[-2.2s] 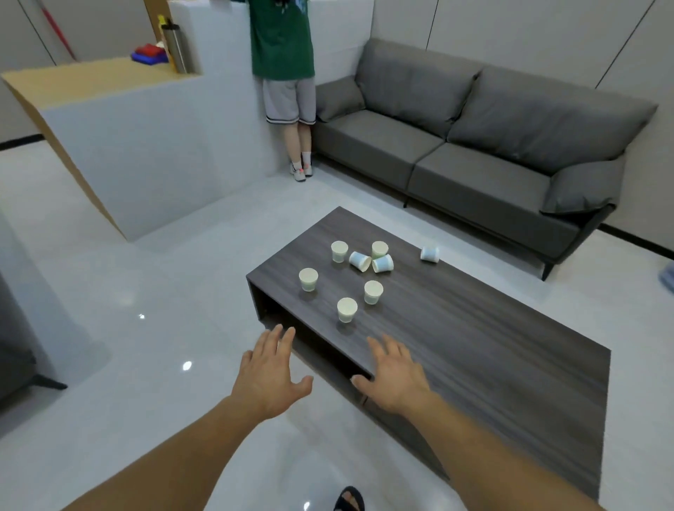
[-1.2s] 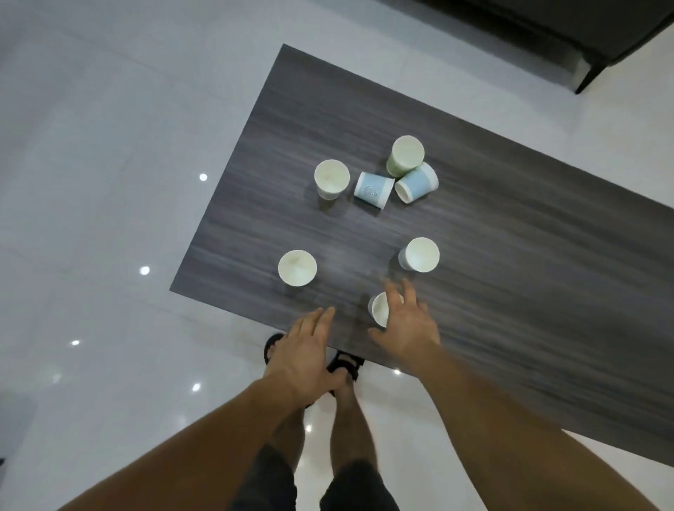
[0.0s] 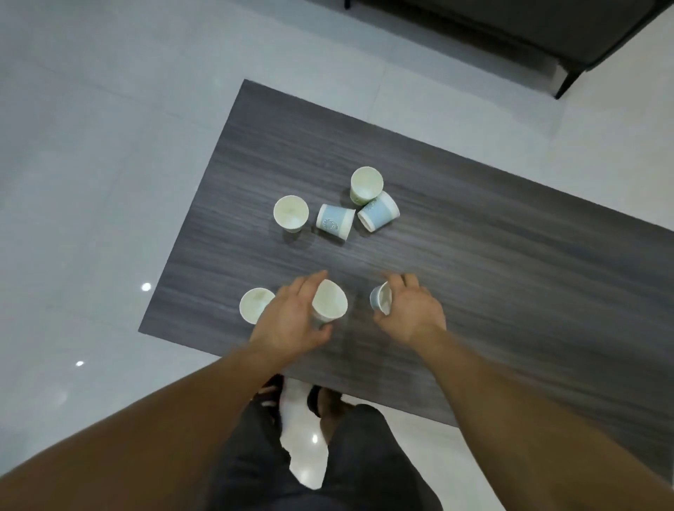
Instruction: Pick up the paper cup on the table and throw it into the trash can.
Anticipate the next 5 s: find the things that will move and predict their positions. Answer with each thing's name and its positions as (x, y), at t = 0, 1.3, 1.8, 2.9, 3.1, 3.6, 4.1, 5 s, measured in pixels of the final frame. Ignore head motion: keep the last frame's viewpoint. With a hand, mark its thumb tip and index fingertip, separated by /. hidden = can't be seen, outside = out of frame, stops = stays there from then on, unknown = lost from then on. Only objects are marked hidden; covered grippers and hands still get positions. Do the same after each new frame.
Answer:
white paper cup: (329, 301) outside outside outside outside outside outside outside
blue and white paper cup: (381, 299) outside outside hidden hidden outside outside outside
left hand: (332, 323)/(323, 268) outside outside unknown
right hand: (376, 310)/(386, 273) outside outside unknown

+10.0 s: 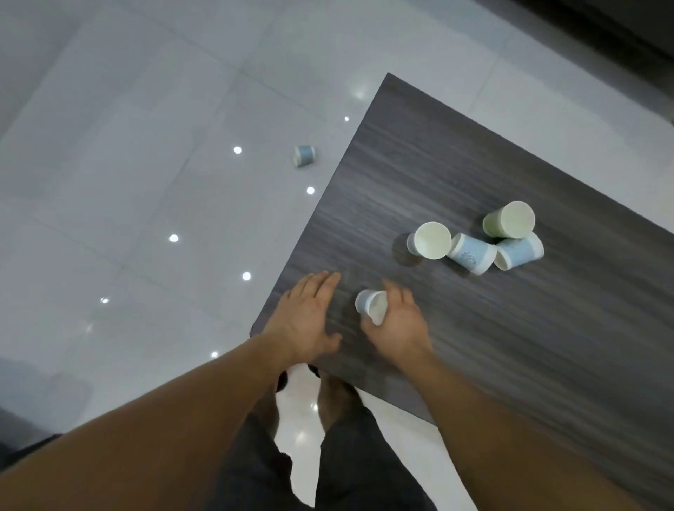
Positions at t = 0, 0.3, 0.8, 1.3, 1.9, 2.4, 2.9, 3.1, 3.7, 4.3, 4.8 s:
white paper cup: (372, 306) (361, 256) (350, 235) (451, 307) outside outside outside outside outside outside outside
blue and white paper cup: (429, 240) (429, 240) (411, 256) (509, 388) outside outside outside outside outside outside outside
left hand: (343, 333)/(336, 268) (359, 283)/(359, 237) (348, 263)/(349, 208) (427, 345)/(488, 252) outside outside outside outside outside outside outside
right hand: (363, 317)/(385, 281) (350, 261)/(367, 230) (407, 271)/(416, 235) (488, 402)/(550, 350) outside outside outside outside outside outside outside

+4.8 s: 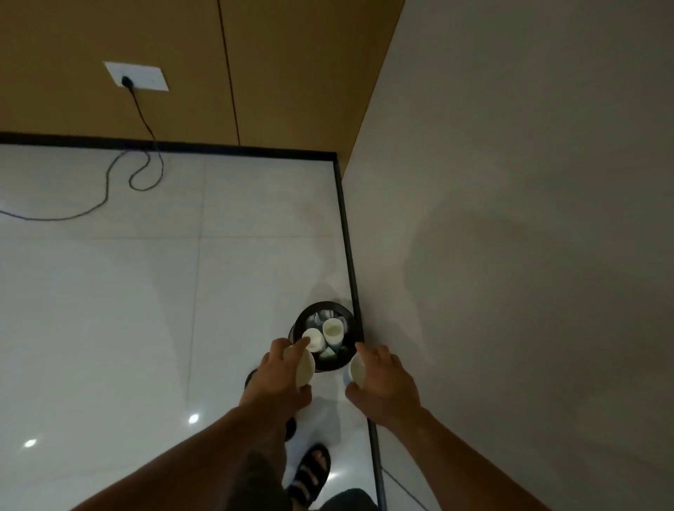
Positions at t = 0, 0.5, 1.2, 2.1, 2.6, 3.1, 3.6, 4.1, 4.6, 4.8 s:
white paper cup: (304, 367) (309, 326) (320, 339) hidden hidden hidden hidden hidden hidden hidden
blue and white paper cup: (355, 371) (332, 314) (331, 334) hidden hidden hidden hidden hidden hidden hidden
left hand: (314, 388)/(304, 336) (317, 336)/(304, 310) (329, 351)/(311, 324) (262, 350)/(225, 318) outside unknown
right hand: (345, 382)/(356, 340) (329, 320)/(333, 296) (333, 347)/(329, 315) (289, 347)/(280, 301) outside/(82, 470) unknown

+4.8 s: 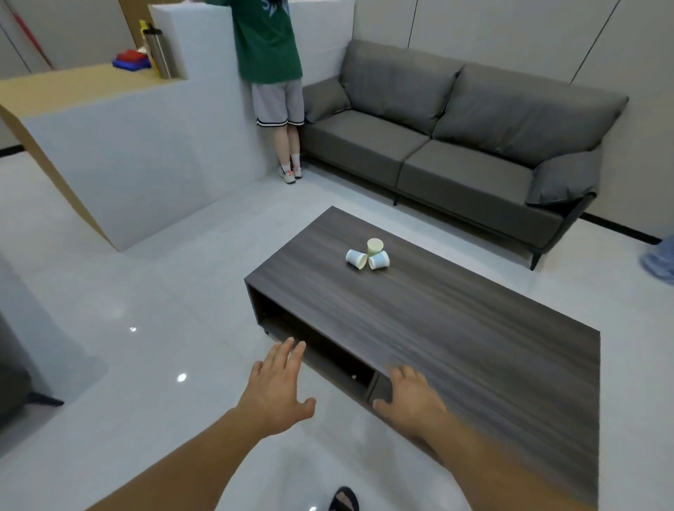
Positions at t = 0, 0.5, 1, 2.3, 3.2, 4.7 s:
blue and white paper cup: (356, 259) (356, 259) (356, 259) (336, 268) (340, 258) hidden
blue and white paper cup: (379, 260) (379, 260) (379, 260) (383, 259) (357, 267) hidden
left hand: (316, 394)/(299, 337) (303, 281)/(298, 248) (305, 260)/(308, 239) (335, 262)/(344, 247) (330, 255)/(349, 237) unknown
right hand: (374, 398)/(389, 364) (334, 295)/(351, 279) (340, 264)/(356, 255) (375, 257)/(395, 260) (344, 272)/(372, 267) unknown

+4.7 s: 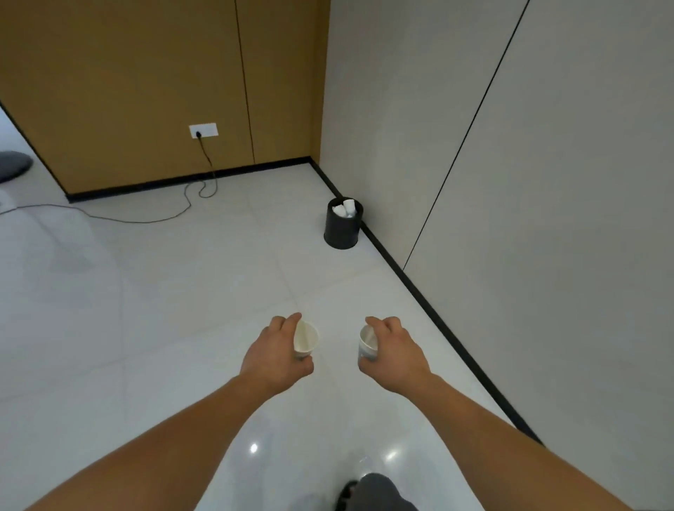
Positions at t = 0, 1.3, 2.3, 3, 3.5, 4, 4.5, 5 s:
blue and white paper cup: (304, 338) (344, 138) (336, 195) (341, 215) (341, 215) hidden hidden hidden
blue and white paper cup: (369, 341) (370, 139) (344, 181) (347, 209) (347, 209) hidden hidden hidden
left hand: (313, 355)/(297, 310) (350, 143)/(341, 132) (341, 194)/(330, 188) (348, 210)/(336, 209) (340, 194)/(327, 193) (315, 161)/(298, 163) (323, 178)/(302, 188) (391, 314)/(388, 354)
right hand: (360, 356)/(368, 317) (367, 147)/(369, 136) (342, 185)/(341, 179) (349, 212)/(342, 203) (345, 199)/(338, 186) (327, 163)/(315, 154) (323, 176)/(298, 169) (353, 292)/(312, 303)

